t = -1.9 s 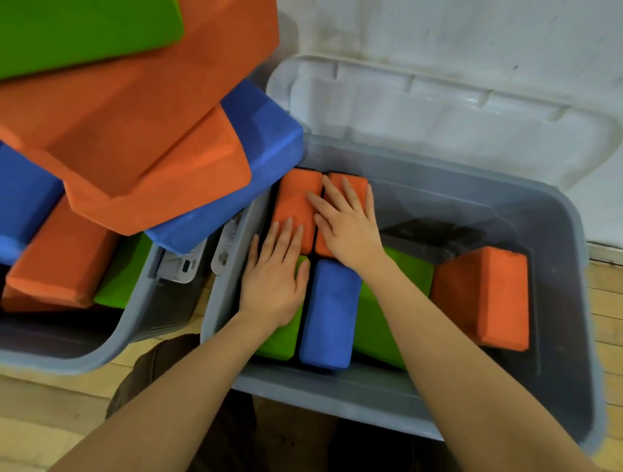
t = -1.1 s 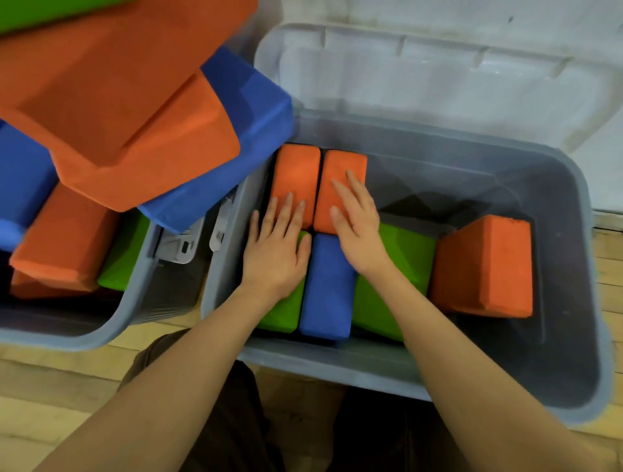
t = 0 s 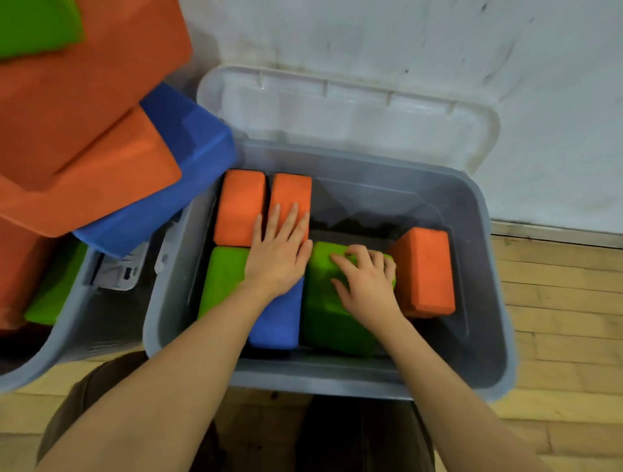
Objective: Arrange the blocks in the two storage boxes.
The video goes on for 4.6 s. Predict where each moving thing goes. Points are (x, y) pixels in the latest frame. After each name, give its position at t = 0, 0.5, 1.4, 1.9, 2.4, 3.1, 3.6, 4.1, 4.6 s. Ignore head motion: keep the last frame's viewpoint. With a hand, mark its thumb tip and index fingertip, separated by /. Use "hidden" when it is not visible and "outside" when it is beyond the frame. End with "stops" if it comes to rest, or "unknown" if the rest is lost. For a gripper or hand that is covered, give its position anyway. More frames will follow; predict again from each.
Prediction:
green foam block: (339, 300) (340, 317) (363, 250) (350, 238) (338, 208) (336, 221) (334, 224) (303, 246) (303, 246)
orange foam block: (422, 272) (422, 272) (411, 272) (404, 242) (381, 232) (372, 229) (368, 231) (358, 264) (358, 264)
left hand: (312, 244)/(307, 214) (328, 305)/(333, 253) (363, 268)/(355, 240) (356, 265)/(349, 238) (351, 239)/(340, 211) (342, 259)/(336, 223) (341, 255)/(336, 209) (317, 175)/(315, 145) outside
right hand: (337, 290)/(338, 262) (342, 301)/(343, 274) (404, 272)/(420, 241) (403, 235)/(415, 208) (370, 230)/(385, 206) (358, 232)/(366, 209) (352, 231)/(357, 204) (352, 170)/(353, 137) outside

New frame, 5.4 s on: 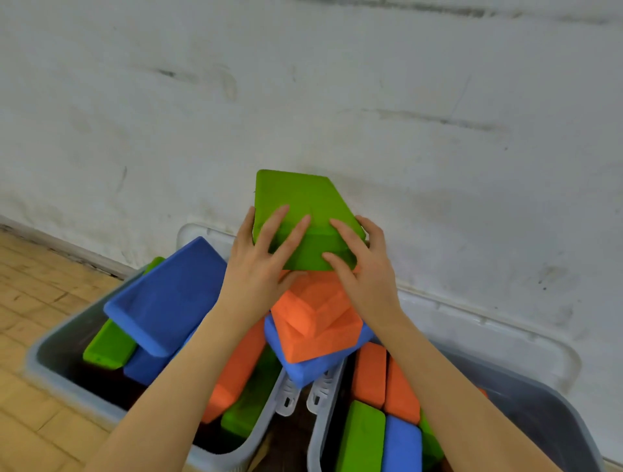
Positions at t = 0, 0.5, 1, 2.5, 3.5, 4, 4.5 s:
green foam block: (304, 220) (234, 260) (271, 222) (456, 360) (485, 466) outside outside
orange foam block: (316, 297) (317, 279) (335, 270) (585, 436) outside outside outside
left hand: (307, 265)/(303, 213) (249, 281)/(227, 245) (289, 243)/(268, 208) (477, 409)/(460, 352) (516, 452)/(478, 402) outside/(498, 471) outside/(439, 468)
right hand: (327, 249)/(334, 214) (287, 339)/(298, 279) (316, 306)/(329, 268) (551, 456)/(573, 407) outside outside outside

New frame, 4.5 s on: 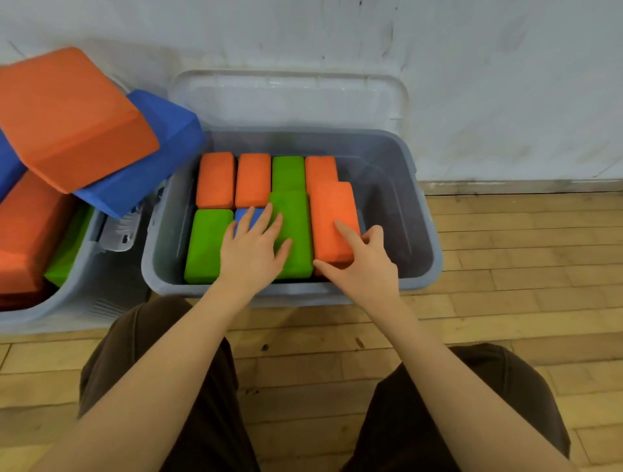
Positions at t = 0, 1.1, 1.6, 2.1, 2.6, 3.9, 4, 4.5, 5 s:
orange foam block: (334, 222) (326, 243) (331, 248) stops
orange foam block: (70, 119) (70, 119) (70, 119) (70, 119) (7, 100) (7, 108) (32, 105) (207, 61) (256, 108)
blue foam block: (148, 151) (148, 151) (148, 151) (148, 151) (148, 151) (158, 159) (163, 161) (279, 152) (306, 205)
left hand: (289, 242)/(277, 229) (298, 212)/(290, 189) (239, 185)/(236, 163) (87, 166)/(46, 120) (14, 139)/outside (57, 157)/(1, 98) (79, 153)/(22, 94) (228, 108)/(184, 37) (259, 127)/(199, 80)
right hand: (316, 259)/(338, 218) (314, 228)/(320, 202) (281, 199)/(288, 174) (122, 152)/(112, 101) (55, 139)/(46, 75) (157, 180)/(153, 153) (164, 173)/(159, 149) (309, 140)/(302, 114) (340, 169)/(329, 130)

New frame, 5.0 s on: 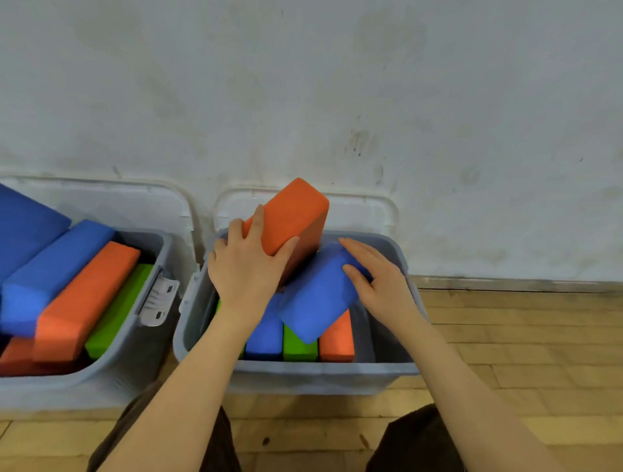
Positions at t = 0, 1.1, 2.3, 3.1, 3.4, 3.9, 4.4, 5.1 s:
orange foam block: (290, 224) (267, 260) (365, 227) (366, 211) (367, 223) (365, 238) (356, 269) (356, 269)
blue foam block: (319, 292) (324, 242) (397, 307) (377, 314) (383, 316) (382, 312) (367, 328) (367, 330)
left hand: (292, 237)/(255, 206) (278, 262)/(274, 238) (407, 248)/(382, 226) (401, 228)/(379, 210) (405, 226)/(382, 201) (394, 248)/(376, 225) (366, 291)/(364, 278) (345, 294)/(341, 275)
right hand: (347, 267)/(340, 240) (317, 252)/(327, 220) (390, 318)/(406, 276) (366, 336)/(374, 296) (374, 336)/(382, 296) (373, 320)/(383, 292) (366, 326)/(367, 309) (355, 295)/(366, 275)

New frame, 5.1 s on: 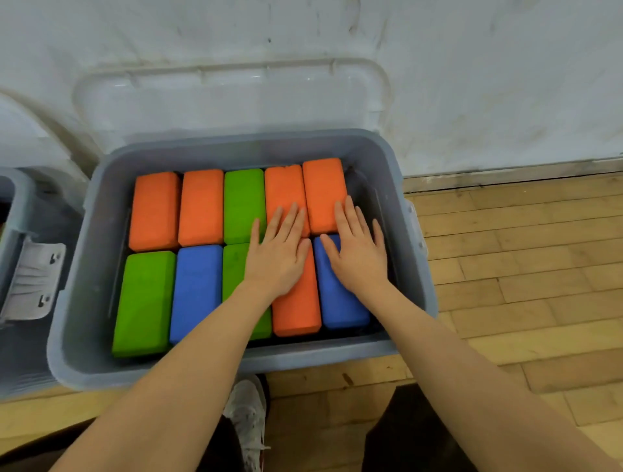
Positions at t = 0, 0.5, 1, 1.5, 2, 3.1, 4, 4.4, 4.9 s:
blue foam block: outside outside outside outside outside outside (8, 270) (28, 247) (28, 261)
left hand: (307, 238)/(302, 206) (298, 223)/(288, 198) (298, 221)/(289, 192) (249, 226)/(239, 208) outside outside outside outside outside
right hand: (322, 235)/(340, 201) (312, 204)/(321, 178) (315, 205)/(316, 182) (306, 217)/(303, 196) (8, 289)/(31, 257) outside outside/(27, 237) outside/(37, 244) outside

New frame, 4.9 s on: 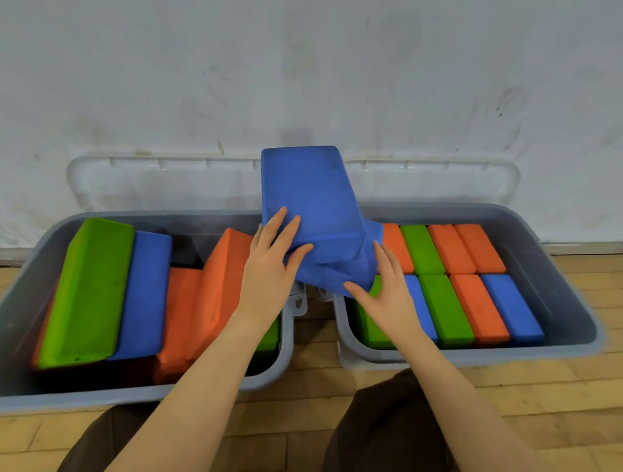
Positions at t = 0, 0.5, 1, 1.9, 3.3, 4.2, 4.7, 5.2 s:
blue foam block: (311, 202) (332, 218) (326, 243) stops
blue foam block: (350, 265) (277, 248) stops
orange foam block: (220, 290) (220, 290) (220, 290) (196, 276) (344, 212) (356, 207) stops
green foam block: (88, 292) (88, 292) (88, 292) (83, 286) (333, 123) (355, 134) stops
blue foam block: (144, 294) (144, 294) (144, 294) (144, 294) (144, 294) (144, 294) (128, 291) (132, 279)
left hand: (308, 246)/(297, 219) (313, 261)/(311, 234) (168, 306)/(162, 286) (84, 329)/(44, 301) (309, 176)/(314, 134) (126, 249)/(127, 230) (114, 336)/(113, 311) (124, 328)/(111, 292)
right hand: (346, 277)/(373, 236) (351, 259)/(362, 233) (221, 306)/(228, 278) (143, 320)/(153, 281) (368, 219)/(389, 199) (171, 244)/(168, 217) (133, 351)/(131, 299) (133, 338)/(131, 285)

